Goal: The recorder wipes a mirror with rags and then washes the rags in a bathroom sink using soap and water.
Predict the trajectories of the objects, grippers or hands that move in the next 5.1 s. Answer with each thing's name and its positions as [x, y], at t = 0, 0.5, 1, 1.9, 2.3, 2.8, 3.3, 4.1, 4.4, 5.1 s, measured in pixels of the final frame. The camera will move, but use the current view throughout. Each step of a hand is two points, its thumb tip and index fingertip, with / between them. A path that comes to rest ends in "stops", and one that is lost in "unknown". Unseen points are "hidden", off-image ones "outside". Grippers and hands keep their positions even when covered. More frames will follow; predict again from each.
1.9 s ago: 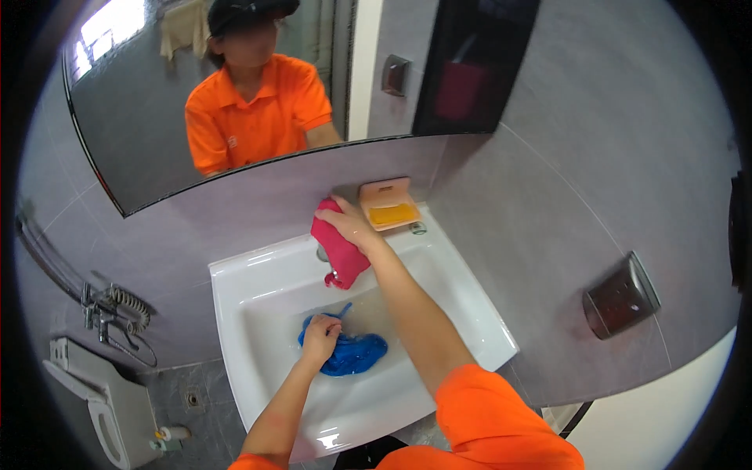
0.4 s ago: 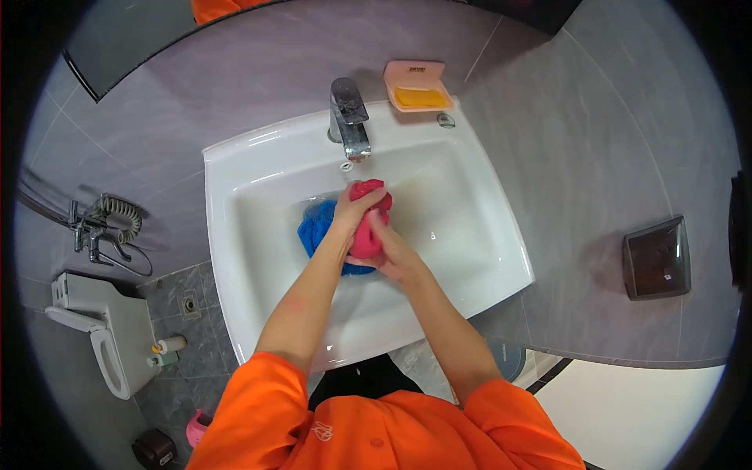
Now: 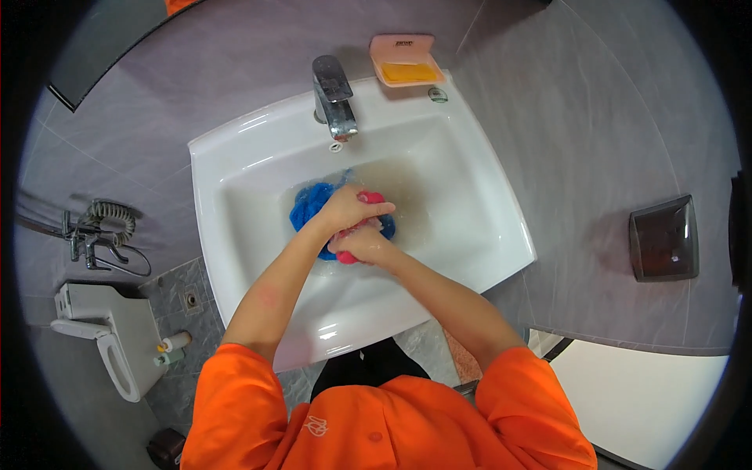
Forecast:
pink rag: [362, 223] [335, 258] [676, 148] [622, 288] hidden hidden [512, 49] [409, 143] [389, 205] [384, 189]
blue rag: [320, 211] [320, 211] [359, 244] [338, 241] [335, 239] [332, 226] [327, 222] [323, 228] [302, 251] [316, 230]
left hand: [381, 210]/[369, 204] [349, 229]/[338, 236] [325, 209]/[325, 210] [332, 209]/[329, 209] [341, 224]/[338, 223] [335, 230]/[332, 229] [335, 233]/[333, 229] [338, 269]/[335, 251] [332, 261]/[319, 251] [347, 219]/[341, 210]
right hand: [322, 242]/[324, 225] [334, 286]/[337, 269] [682, 187]/[686, 161] [645, 305]/[647, 300] unknown

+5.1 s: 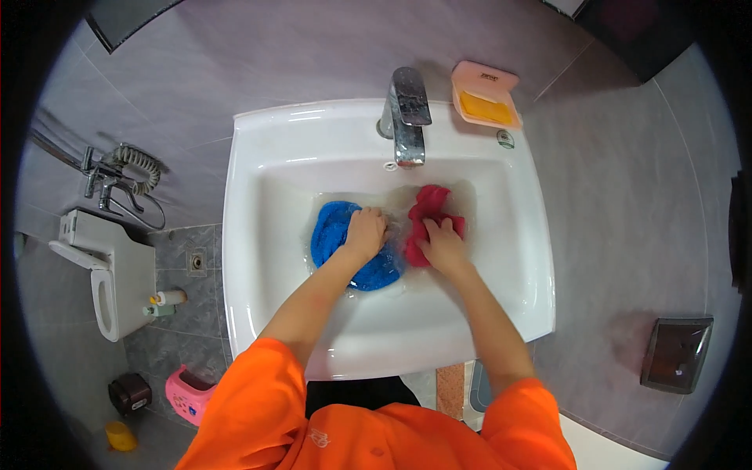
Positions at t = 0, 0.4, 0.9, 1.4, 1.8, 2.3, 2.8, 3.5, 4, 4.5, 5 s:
pink rag: [431, 221] [401, 212] [424, 197] [430, 199] [389, 180] [414, 185] [397, 178] [385, 193] [370, 192] [378, 205] [418, 232]
blue rag: [353, 247] [358, 263] [347, 261] stops
chrome faucet lever: [411, 96] [411, 96] [396, 95] [406, 82] stops
left hand: [385, 239]/[381, 228] [362, 249]/[358, 246] [416, 222]/[413, 212] [432, 182]/[424, 176] [377, 173]/[378, 163] [389, 176]/[397, 177] [382, 163]/[406, 167] [371, 169]/[376, 165] [374, 179]/[394, 180] [348, 178]/[361, 193] [390, 233]/[401, 207]
right hand: [416, 239]/[429, 219] [404, 209]/[409, 202] [419, 98]/[421, 60] [473, 152]/[465, 150] [406, 159]/[392, 164] [403, 151]/[395, 161] [378, 182]/[389, 184] [406, 166]/[396, 161] [356, 182]/[368, 192] [421, 171]/[401, 185] [433, 230]/[438, 215]

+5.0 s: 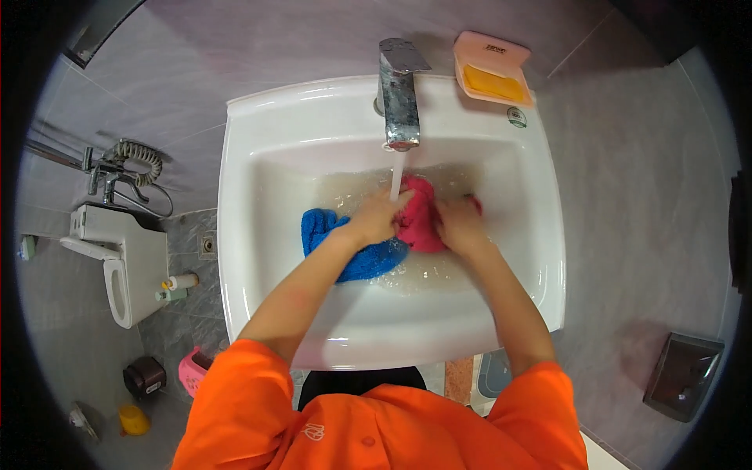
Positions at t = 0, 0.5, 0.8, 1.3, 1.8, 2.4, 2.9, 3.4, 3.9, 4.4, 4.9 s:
pink rag: [423, 216] [412, 211] [385, 203] [410, 193] [426, 203] [395, 219] [378, 185] [325, 205] [347, 246] [280, 175] [230, 119]
blue rag: [353, 250] [353, 250] [353, 250] [353, 250] [353, 250] [353, 250] [353, 250] [353, 250] [353, 250] [353, 250] [362, 223]
left hand: [394, 217]/[405, 190] [357, 183]/[338, 179] [376, 230]/[362, 186] [384, 228]/[389, 211] [377, 168]/[376, 159] [407, 244]/[399, 192] [384, 203]/[393, 157] [291, 181]/[313, 180] [379, 227]/[369, 241] [363, 227]/[350, 225] [306, 142]/[284, 96]
right hand: [439, 214]/[445, 198] [476, 199]/[485, 182] [411, 230]/[411, 196] [445, 224]/[445, 206] [476, 172]/[478, 163] [426, 231]/[424, 208] [435, 158]/[395, 182] [374, 147]/[353, 174] [296, 310]/[310, 304] [289, 283]/[281, 275] [382, 266]/[371, 233]

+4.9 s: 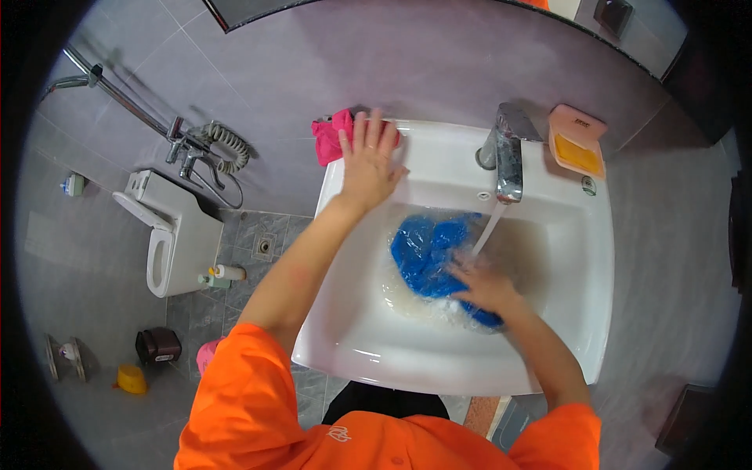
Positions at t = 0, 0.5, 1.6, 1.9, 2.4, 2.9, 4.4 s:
pink rag: [340, 135] [345, 136] [227, 277] [235, 285] [252, 269] [241, 281] [196, 362]
blue rag: [437, 258] [448, 250] [456, 171] [546, 183] [590, 234] [508, 241] [406, 180]
left hand: [406, 174]/[394, 128] [391, 172]/[379, 128] [211, 291]/[202, 274] [213, 295]/[205, 280] [230, 279]/[223, 261] [219, 291]/[213, 274] [192, 371]/[183, 359]
right hand: [447, 301]/[443, 269] [459, 272]/[465, 251] [456, 204]/[450, 178] [518, 199]/[525, 175] [575, 235]/[586, 219] [495, 261]/[503, 237] [379, 166]/[392, 153]

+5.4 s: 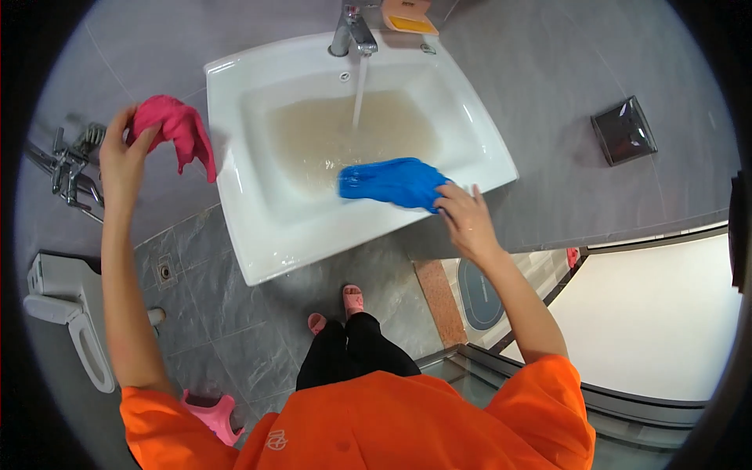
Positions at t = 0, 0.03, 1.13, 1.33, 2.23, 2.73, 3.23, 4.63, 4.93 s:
pink rag: [174, 127] [177, 117] [222, 68] stops
blue rag: [396, 183] [405, 179] [389, 117] [378, 128] [337, 152] [347, 135] [361, 132] [330, 116] [336, 122]
left hand: [147, 133]/[138, 115] [151, 117]/[143, 99] [334, 156]/[336, 147] [340, 151]/[339, 142] [317, 124]/[342, 137] [327, 126]/[313, 128] [342, 120]/[332, 110] [311, 93]/[318, 98] [335, 108]/[338, 119]
right hand: [438, 216]/[433, 207] [451, 209]/[446, 201] [388, 150]/[386, 139] [373, 160]/[366, 145] [329, 128]/[339, 118] [372, 116]/[380, 100] [356, 48]/[371, 24] [352, 98]/[349, 85] [335, 148]/[326, 140]

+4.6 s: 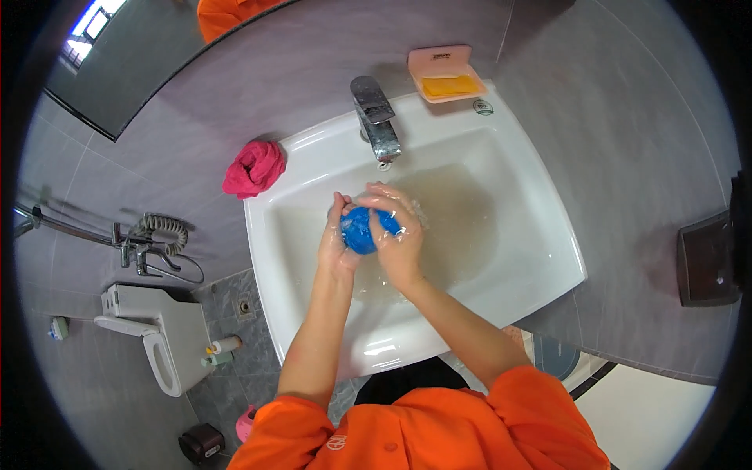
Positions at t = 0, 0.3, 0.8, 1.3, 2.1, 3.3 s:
blue rag: [367, 228] [368, 243] [362, 299] [390, 272] [190, 408] outside
left hand: [349, 193]/[359, 196] [376, 212]/[378, 227] [412, 278]/[388, 292] [388, 276]/[382, 279] [173, 434]/[177, 418] outside
right hand: [384, 213]/[378, 200] [359, 289]/[346, 285] [349, 329]/[340, 320] [336, 314]/[327, 307] [173, 378]/[183, 380] outside

